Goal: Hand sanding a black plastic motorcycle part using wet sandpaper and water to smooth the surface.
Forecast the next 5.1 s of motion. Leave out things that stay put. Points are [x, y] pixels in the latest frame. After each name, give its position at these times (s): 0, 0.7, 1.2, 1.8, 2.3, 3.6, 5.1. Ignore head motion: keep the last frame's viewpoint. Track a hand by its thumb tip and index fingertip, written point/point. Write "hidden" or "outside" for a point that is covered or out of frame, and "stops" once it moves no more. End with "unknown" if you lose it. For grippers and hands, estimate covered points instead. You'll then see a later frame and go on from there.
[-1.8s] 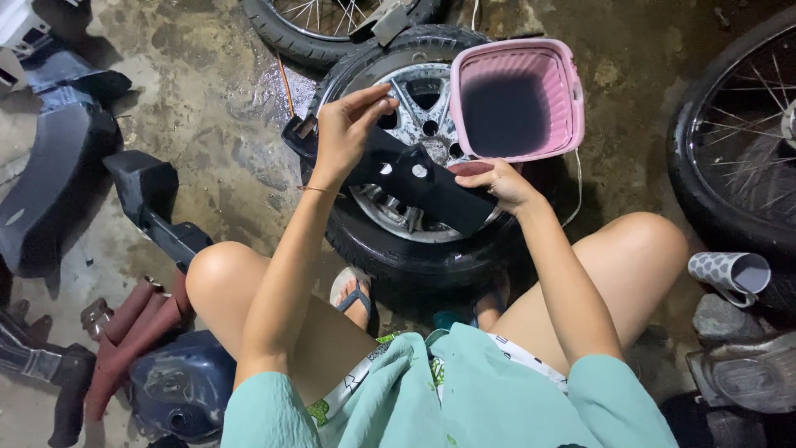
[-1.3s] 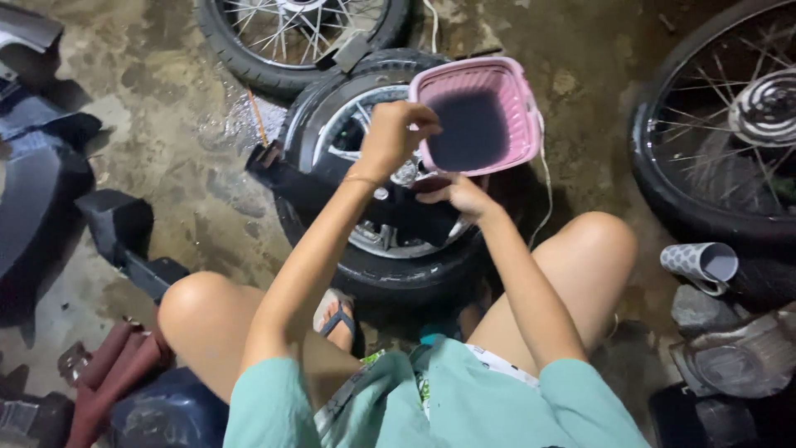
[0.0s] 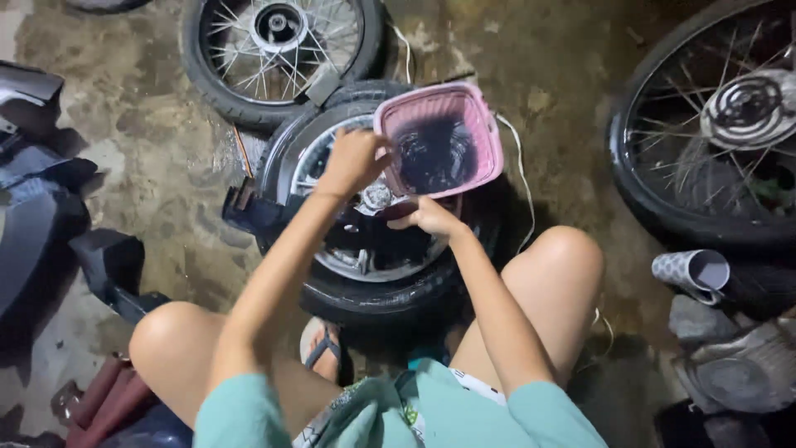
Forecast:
long black plastic motorcycle part: [333, 227] [321, 224] [322, 219] [312, 228] [310, 223] [310, 221] [303, 228]
reddish-brown sandpaper: [399, 210] [395, 203] [392, 198] [381, 183] [380, 178] [366, 198] [356, 188]
left hand: [392, 150]/[382, 144] [350, 250]/[350, 197] [354, 230]/[357, 198] [339, 233]/[344, 211] [332, 232]/[339, 201] [344, 230]/[343, 207] [333, 227]/[325, 205]
right hand: [389, 222]/[382, 202] [380, 219]/[379, 199] [373, 217]/[377, 196] [353, 192]/[362, 175] [374, 178]/[379, 172] [365, 234]/[358, 203] [372, 229]/[347, 194]

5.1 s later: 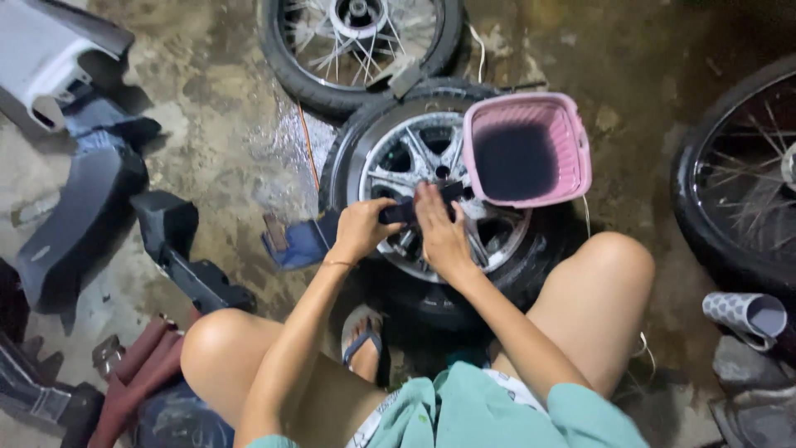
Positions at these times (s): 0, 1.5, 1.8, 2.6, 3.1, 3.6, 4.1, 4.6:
reddish-brown sandpaper: [427, 192] [423, 188] [496, 133] [532, 140] [506, 141] [511, 136] [516, 130] [506, 152]
right hand: [435, 234]/[418, 197] [431, 217]/[415, 193] [487, 167]/[484, 132] [527, 152]/[525, 137] [507, 154]/[499, 145] [493, 175]/[512, 143] [508, 152]/[517, 114] [521, 115]/[526, 144]

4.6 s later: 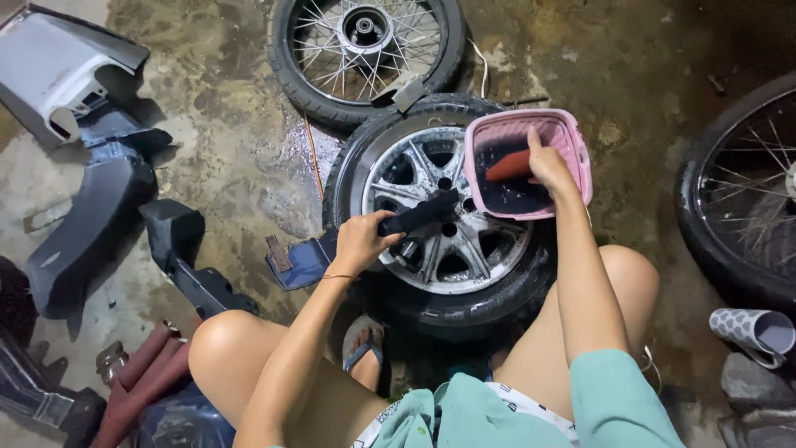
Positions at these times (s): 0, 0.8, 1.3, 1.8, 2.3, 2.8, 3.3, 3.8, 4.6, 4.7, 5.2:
reddish-brown sandpaper: [510, 165] [500, 178] [512, 167] [498, 184] [503, 189] [501, 184] [503, 176] [414, 193] [437, 174] [438, 175] [431, 186]
right hand: [525, 129]/[530, 158] [504, 182]/[503, 172] [525, 167]/[523, 149] [512, 179]/[505, 163] [516, 182]/[510, 163] [515, 177]/[507, 162] [507, 179]/[505, 159] [425, 211]/[397, 202] [417, 220]/[415, 185] [416, 223]/[416, 187] [433, 204]/[416, 189]

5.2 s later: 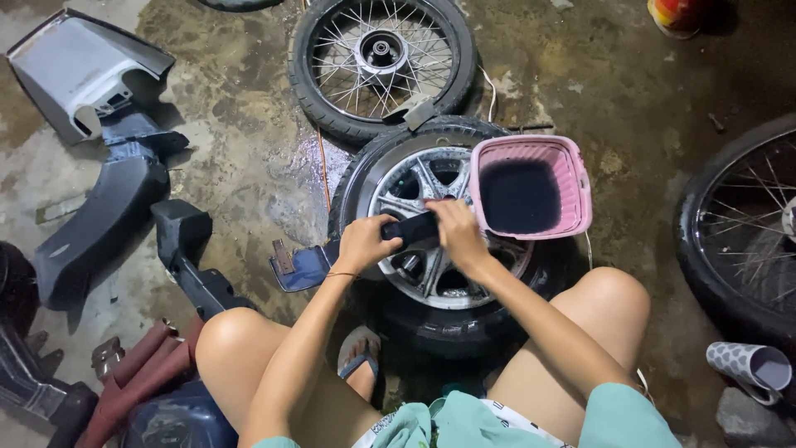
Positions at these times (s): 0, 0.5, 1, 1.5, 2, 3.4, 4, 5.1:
reddish-brown sandpaper: [437, 203] [423, 215] [411, 221] [411, 225] [408, 228] [408, 225] [439, 203] [440, 198]
right hand: [438, 221]/[422, 205] [418, 225]/[417, 213] [417, 222]/[411, 214] [412, 228]/[406, 220] [410, 231]/[405, 222] [411, 230]/[407, 220] [436, 209]/[430, 200] [439, 210]/[432, 197]

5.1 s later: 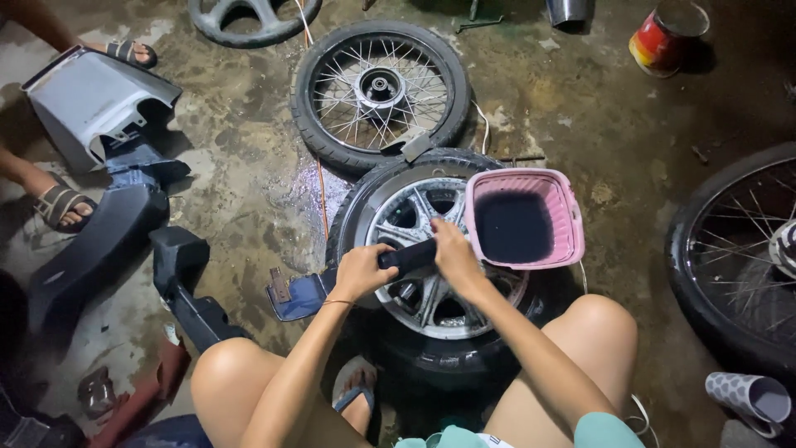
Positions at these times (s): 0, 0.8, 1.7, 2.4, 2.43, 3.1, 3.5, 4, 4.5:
reddish-brown sandpaper: [437, 225] [417, 241] [401, 255] [427, 229] [433, 225] [435, 225] [415, 240] [429, 225] [429, 225]
right hand: [436, 237]/[429, 224] [419, 246]/[411, 235] [410, 262]/[402, 249] [430, 239]/[423, 226] [434, 236]/[428, 222] [436, 236]/[431, 221] [419, 249]/[410, 234] [430, 241]/[424, 224] [431, 242]/[424, 225]

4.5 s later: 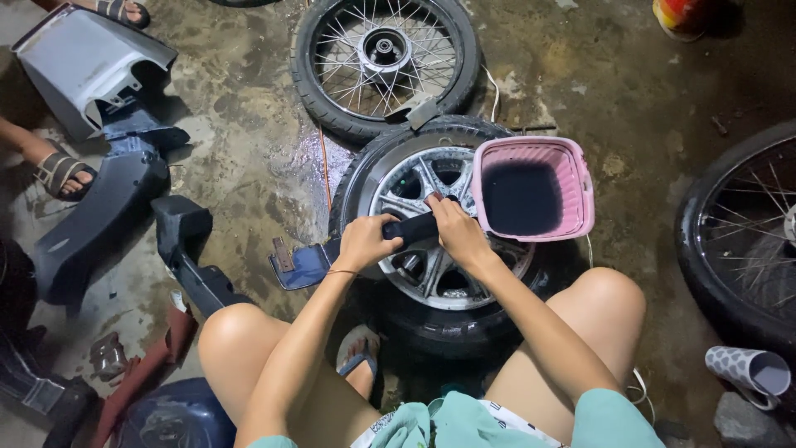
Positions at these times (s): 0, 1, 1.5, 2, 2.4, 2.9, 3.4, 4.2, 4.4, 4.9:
reddish-brown sandpaper: [435, 198] [443, 193] [448, 189] [444, 192] [424, 208] [410, 222] [412, 222] [410, 222] stops
right hand: [437, 215]/[430, 198] [444, 207]/[437, 192] [446, 203]/[439, 186] [444, 207]/[438, 190] [427, 219]/[421, 203] [410, 238]/[408, 216] [412, 241]/[409, 216] [404, 241]/[408, 217] [404, 241]/[406, 215] [408, 243]/[399, 217]

